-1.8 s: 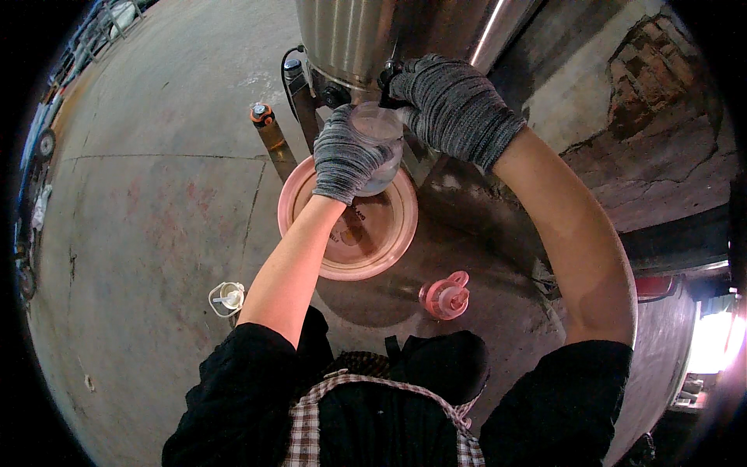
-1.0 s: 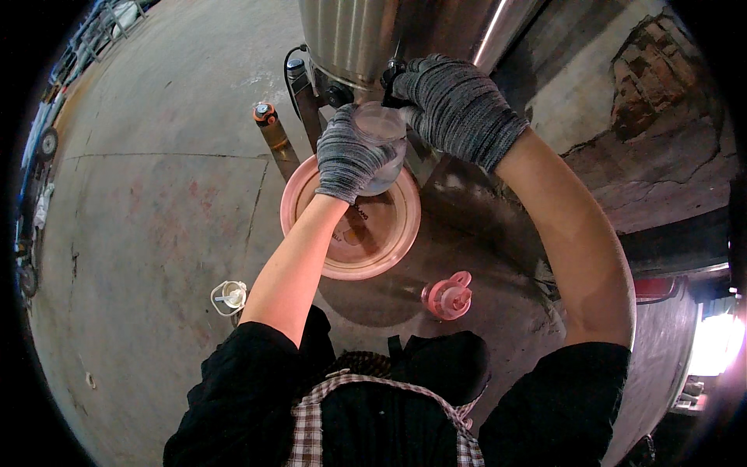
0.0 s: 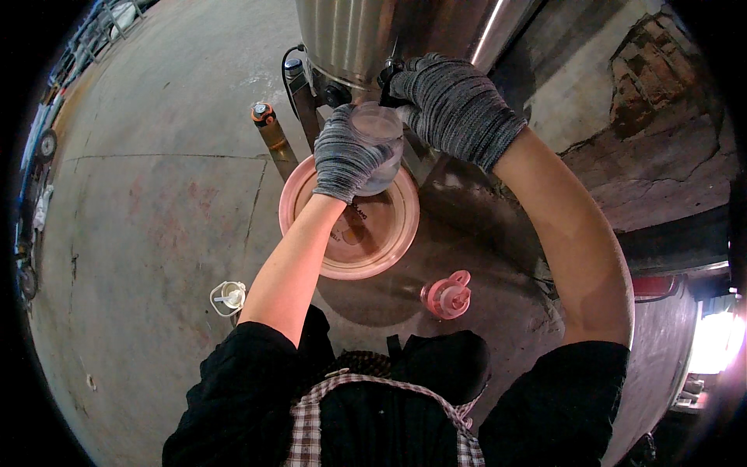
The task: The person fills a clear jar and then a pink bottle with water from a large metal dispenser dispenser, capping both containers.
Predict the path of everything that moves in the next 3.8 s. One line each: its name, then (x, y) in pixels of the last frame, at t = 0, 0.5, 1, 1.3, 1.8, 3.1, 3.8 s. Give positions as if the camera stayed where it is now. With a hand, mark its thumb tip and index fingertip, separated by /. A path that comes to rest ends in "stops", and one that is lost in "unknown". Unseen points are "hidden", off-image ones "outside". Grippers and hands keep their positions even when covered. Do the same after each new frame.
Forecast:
left hand: (396, 143)/(361, 108) (394, 142)/(360, 110) (394, 139)/(362, 112) (392, 137)/(356, 112) (390, 143)/(361, 113) (356, 109)/(368, 90) (364, 113)/(372, 90)
right hand: (404, 111)/(402, 88) (403, 115)/(400, 88) (443, 155)/(430, 158) (413, 160)/(379, 149) (413, 164)/(376, 147) (347, 174)/(376, 136) (380, 164)/(370, 131)

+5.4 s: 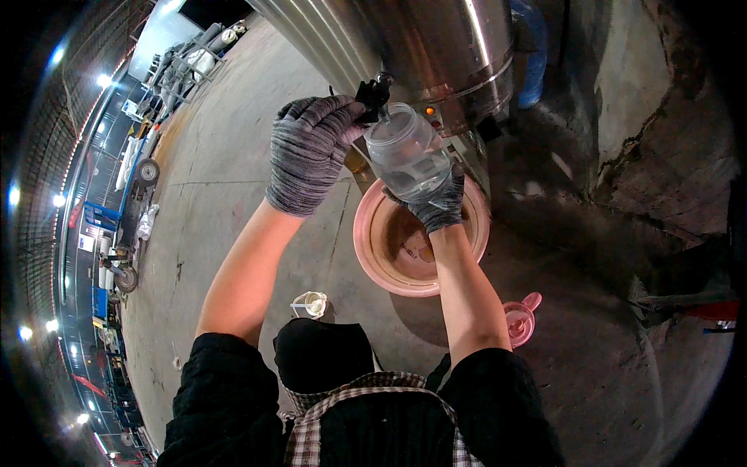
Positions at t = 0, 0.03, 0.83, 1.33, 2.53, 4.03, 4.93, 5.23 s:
clear plastic jar: (407, 152) (407, 152) (405, 153) (408, 162) (417, 195) (360, 208) (367, 216) (366, 218)
white jar lid with straw and handle: (310, 305) (310, 305) (310, 305) (310, 305) (324, 305) (207, 172) (250, 174) (267, 182)
black dispenser tap handle: (368, 102) (368, 102) (363, 88) (367, 57) stops
left hand: (357, 128)/(358, 109) (356, 128)/(358, 109) (338, 90)/(348, 77) (295, 152)/(294, 130) (322, 313)/(325, 315) (230, 179)/(223, 172) (245, 180)/(263, 172) (257, 189)/(267, 182)
right hand: (383, 181)/(410, 140) (383, 181)/(410, 140) (389, 180)/(410, 137) (404, 188)/(412, 169) (429, 192)/(419, 184) (406, 194)/(363, 191) (412, 203)/(380, 200) (410, 202)/(378, 202)

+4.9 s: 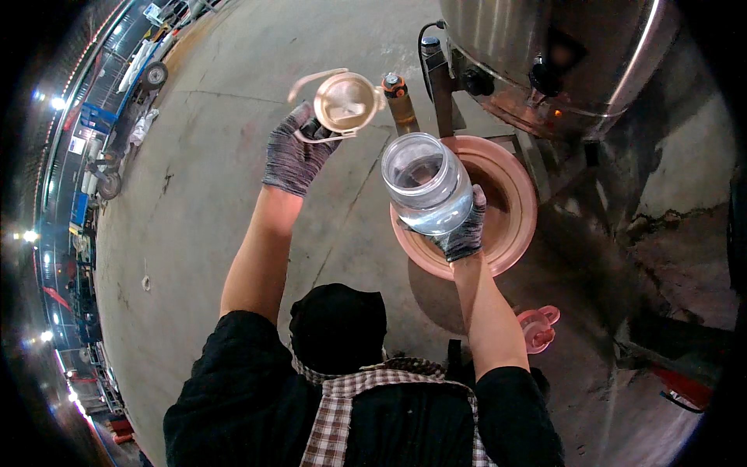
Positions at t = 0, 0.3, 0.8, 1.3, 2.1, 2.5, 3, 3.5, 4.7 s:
clear plastic jar: (426, 183) (424, 185) (427, 182) (423, 186) (415, 182) (418, 186) (408, 176) stops
white jar lid with straw and handle: (345, 103) (356, 119) (285, 87) (393, 152) (408, 163) (403, 176) (395, 162) (390, 158) (432, 167)
left hand: (304, 103)/(326, 99) (314, 118)/(326, 112) (263, 95)/(250, 67) (397, 201)/(401, 184) (386, 157)/(377, 93) (367, 194)/(407, 123) (380, 144)/(359, 93) (382, 144)/(343, 112) (363, 187)/(395, 97)
right hand: (481, 188)/(442, 170) (479, 186)/(439, 171) (482, 181)/(437, 163) (476, 183)/(429, 162) (458, 173)/(431, 154) (458, 171)/(426, 154) (459, 168)/(423, 146) stops

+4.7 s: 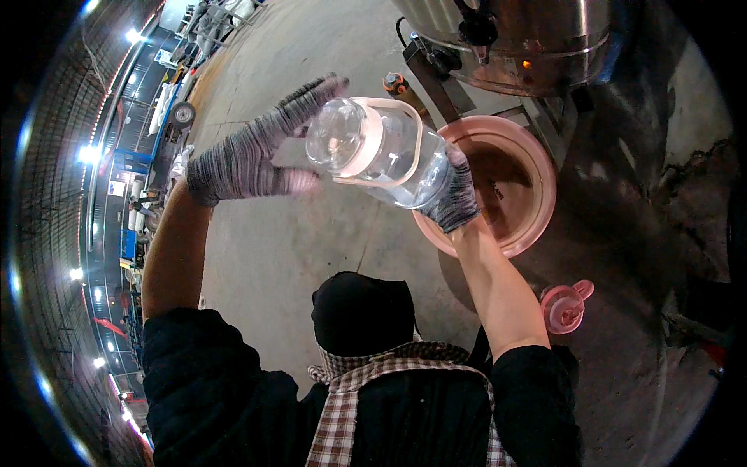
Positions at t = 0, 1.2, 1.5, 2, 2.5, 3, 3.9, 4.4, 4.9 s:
clear plastic jar: (403, 158) (397, 172) (399, 171) (399, 181) (399, 184) (384, 208) (369, 243) stops
white jar lid with straw and handle: (348, 138) (342, 158) (345, 158) (345, 180) (348, 178) (338, 203) (352, 236) (353, 240) (344, 237)
pink and clear bottle with handle: (560, 308) (560, 308) (560, 308) (560, 308) (560, 308) (560, 308) (560, 308) (560, 308) (562, 284)
pink bottle lid with long straw: (568, 313) (568, 313) (568, 313) (568, 313) (568, 313) (568, 313) (568, 313) (568, 313) (588, 280)
left hand: (324, 170)/(339, 93) (341, 195)/(340, 112) (337, 210)/(342, 112) (336, 209)/(369, 143) (344, 218)/(364, 142) (345, 235)/(349, 161) (356, 250)/(350, 223) (350, 251)/(344, 222) (396, 183)/(385, 134)
right hand: (445, 144)/(411, 134) (446, 156)/(409, 142) (450, 155)/(411, 144) (442, 156)/(401, 149) (439, 154)/(400, 150) (417, 168)/(381, 179) (498, 189)/(486, 175) (569, 331)/(593, 284) (572, 297)/(594, 271)

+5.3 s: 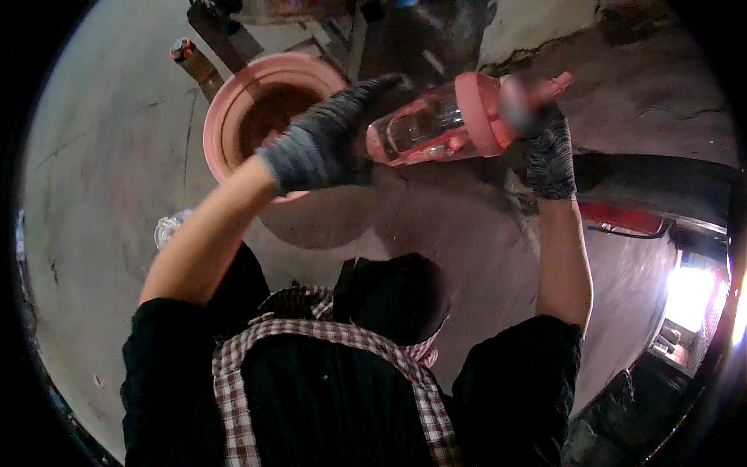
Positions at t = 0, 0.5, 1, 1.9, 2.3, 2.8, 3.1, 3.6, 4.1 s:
pink and clear bottle with handle: (444, 121) (405, 90) (367, 93) (331, 196) (336, 221) (354, 152) (331, 117) (327, 135) (317, 139)
pink bottle lid with long straw: (522, 103) (446, 44) (385, 30) (307, 71) (222, 157) (267, 42) (331, 52) (290, 100) (278, 113)
left hand: (391, 179)/(399, 80) (415, 148)/(386, 26) (369, 163)/(340, 17) (268, 223)/(343, 55) (245, 255)/(301, 134) (343, 101)/(330, 6) (286, 124)/outside (273, 111)/(327, 84) (253, 51)/(299, 21)
right hand: (511, 111)/(525, 91) (406, 70)/(448, 32) (353, 65)/outside (441, 164)/(401, 149) (407, 187)/(388, 162) (360, 145)/(387, 122) (385, 141)/(403, 119) (370, 152)/(380, 128) (370, 161)/(381, 145)

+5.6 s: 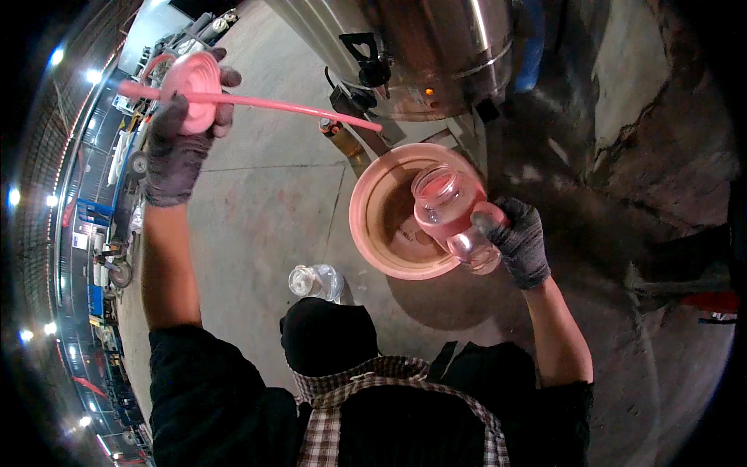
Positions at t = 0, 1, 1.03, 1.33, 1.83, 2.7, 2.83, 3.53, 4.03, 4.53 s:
pink and clear bottle with handle: (453, 214) (392, 138) (390, 137) (390, 132) (394, 132) stops
pink bottle lid with long straw: (193, 93) (322, 152) (307, 151) (288, 214) (338, 227) (348, 223) (346, 223) (346, 227) stops
black dispenser tap handle: (361, 47) (358, 82) (352, 84) stops
left hand: (185, 102)/(225, 61) (331, 203)/(327, 115) (326, 201)/(316, 112) (320, 227)/(297, 179) (363, 244)/(343, 205) (373, 241)/(349, 201) (372, 241)/(347, 201) (369, 246)/(346, 203) stops
right hand: (472, 219)/(479, 215) (405, 124)/(403, 138) (403, 124)/(402, 137) (403, 119)/(403, 131) (413, 119)/(411, 123) (415, 119)/(417, 115) (414, 126)/(416, 112) (418, 113)/(423, 108) stops

